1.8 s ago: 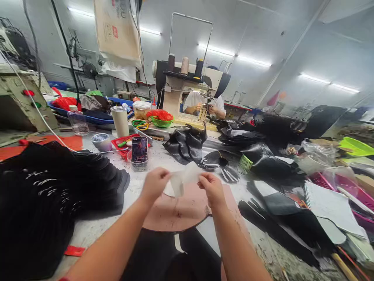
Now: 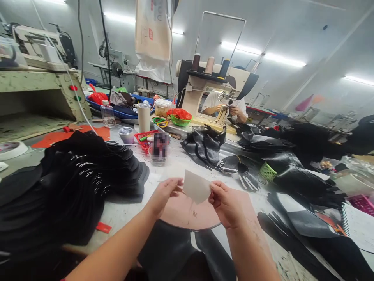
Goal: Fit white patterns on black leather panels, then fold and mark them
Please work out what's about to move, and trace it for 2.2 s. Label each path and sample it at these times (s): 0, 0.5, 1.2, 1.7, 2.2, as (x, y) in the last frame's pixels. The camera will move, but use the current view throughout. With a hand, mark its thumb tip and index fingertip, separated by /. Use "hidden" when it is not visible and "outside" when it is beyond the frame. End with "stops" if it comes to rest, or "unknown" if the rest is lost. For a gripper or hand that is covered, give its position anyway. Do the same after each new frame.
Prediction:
black leather panel: (189, 245) (189, 245) (190, 257) (211, 250) (211, 250)
white pattern piece: (197, 187) (164, 248) (199, 225) (175, 255) (176, 249)
left hand: (178, 180)/(180, 181) (152, 239)/(157, 239) outside/(168, 270) (166, 251)/(155, 250) (162, 245)/(157, 245)
right hand: (210, 183)/(210, 187) (179, 226)/(176, 227) (209, 218)/(213, 212) (188, 244)/(188, 246) (192, 243)/(186, 244)

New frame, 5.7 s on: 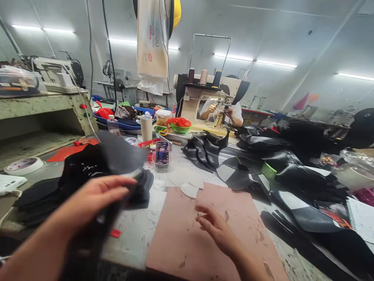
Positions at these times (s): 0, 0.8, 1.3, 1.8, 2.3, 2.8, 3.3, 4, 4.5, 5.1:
white pattern piece: hidden (195, 178) (196, 181) (218, 189) (206, 223) (210, 233) (211, 224) (212, 218) stops
right hand: (202, 215)/(197, 207) (203, 179)/(204, 182) (202, 174)/(204, 173) (221, 190)/(223, 190) (215, 222)/(220, 221) (221, 225)/(218, 228) (220, 228)/(218, 219) (223, 222)/(215, 218) (222, 221)/(215, 221) (202, 251)/(200, 232)

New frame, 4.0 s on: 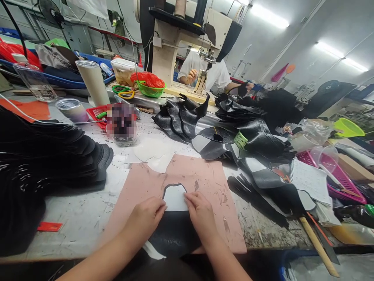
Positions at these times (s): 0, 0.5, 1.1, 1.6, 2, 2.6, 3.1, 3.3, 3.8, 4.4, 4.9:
black leather panel: (174, 233) (174, 233) (165, 245) (182, 216) (164, 221) stops
white pattern piece: (175, 198) (175, 198) (172, 200) (202, 174) (191, 173) stops
white pattern piece: hidden hidden hidden (147, 153) (147, 153) (135, 156) (180, 142) (184, 144) (145, 240) (148, 236) (148, 231)
left hand: (163, 205)/(166, 210) (162, 205)/(163, 212) (150, 223)/(157, 221) (142, 191)/(139, 195) (136, 153)/(134, 149) (130, 147)/(132, 147) (124, 151)/(123, 149) (133, 162)/(132, 154) (139, 236)/(141, 228) (129, 238)/(127, 234) (129, 236)/(127, 236)
right hand: (187, 198)/(180, 195) (187, 197)/(181, 197) (162, 231)/(162, 212) (204, 199)/(194, 190) (172, 171)/(165, 171) (132, 153)/(137, 152) (183, 140)/(184, 142) (183, 156)/(186, 152) (159, 223)/(166, 206) (163, 225)/(156, 224) (161, 217)/(154, 217)

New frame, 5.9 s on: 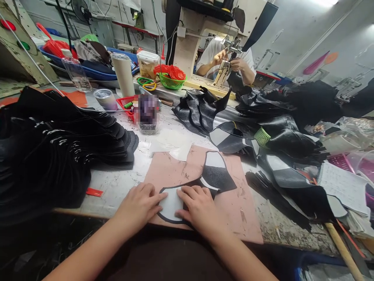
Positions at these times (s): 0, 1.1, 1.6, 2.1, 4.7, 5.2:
black leather panel: (202, 186) (206, 189) (216, 162) (213, 159) stops
white pattern piece: (214, 160) (207, 155) (221, 133) (206, 135) stops
white pattern piece: (171, 204) (181, 207) (198, 175) stops
pair of black leather strips: hidden hidden hidden hidden (222, 215) (183, 213)
left hand: (157, 206)/(166, 198) (147, 219)/(142, 225) unknown
right hand: (177, 210)/(177, 194) (219, 181)/(217, 173) (232, 153)/(229, 141) (275, 201)/(273, 194) (245, 218)/(238, 209) (267, 209)/(261, 206)

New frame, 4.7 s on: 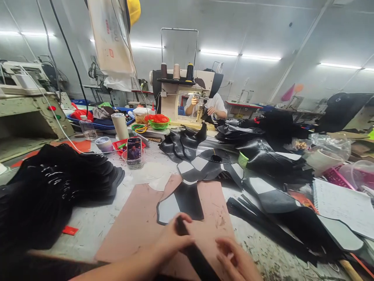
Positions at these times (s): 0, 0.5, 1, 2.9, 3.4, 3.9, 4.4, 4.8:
black leather panel: (188, 190) (188, 190) (188, 190) (203, 178) (178, 206) (180, 214) stops
white pattern piece: (168, 208) (168, 208) (168, 208) (208, 196) hidden hidden hidden hidden
pair of black leather strips: (196, 254) (156, 252) (165, 249) (169, 254) (169, 254) (160, 253) (159, 258) (159, 259)
left hand: (196, 241)/(190, 225) (146, 229)/(156, 230) (145, 228)/(154, 233) (202, 177)/(201, 175) (171, 211)/(171, 206) (134, 242)/(141, 248) (133, 266)/(145, 264) (134, 267)/(144, 265)
right hand: (218, 255)/(212, 244) (248, 245)/(243, 241) (189, 260)/(177, 252) (188, 232)/(182, 221) (175, 214)/(177, 211) (164, 236)/(165, 244) (160, 241)/(161, 248) (159, 237)/(169, 231)

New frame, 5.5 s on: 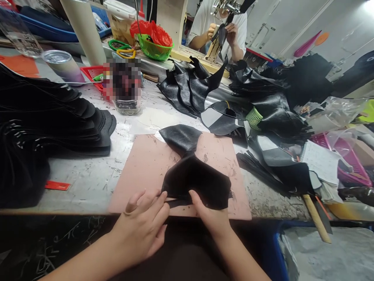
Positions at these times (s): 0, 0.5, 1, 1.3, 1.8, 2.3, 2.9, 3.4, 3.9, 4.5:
black leather panel: (192, 165) (193, 165) (193, 166) (193, 163) (191, 163) (192, 162) (191, 162) (194, 167) (193, 179) (193, 180)
pair of black leather strips: (178, 202) (182, 201) (185, 200) (186, 199) (189, 199) (190, 200) (189, 200) (166, 200) (151, 201) (150, 198)
left hand: (164, 220)/(168, 210) (173, 213)/(174, 197) (184, 223)/(180, 197) (185, 221)/(183, 197) (185, 220)/(184, 199) (190, 223)/(185, 196) (186, 222)/(187, 197) (181, 224)/(184, 223) (179, 204)/(178, 195) (181, 205)/(178, 204)
right hand: (192, 191)/(194, 181) (193, 195)/(191, 193) (193, 198)/(191, 196) (194, 200)/(192, 191) (199, 193)/(201, 186) (200, 196)/(200, 185) (203, 196)/(203, 184) (209, 203)/(203, 195) (200, 218)/(199, 209) (200, 212)/(198, 201)

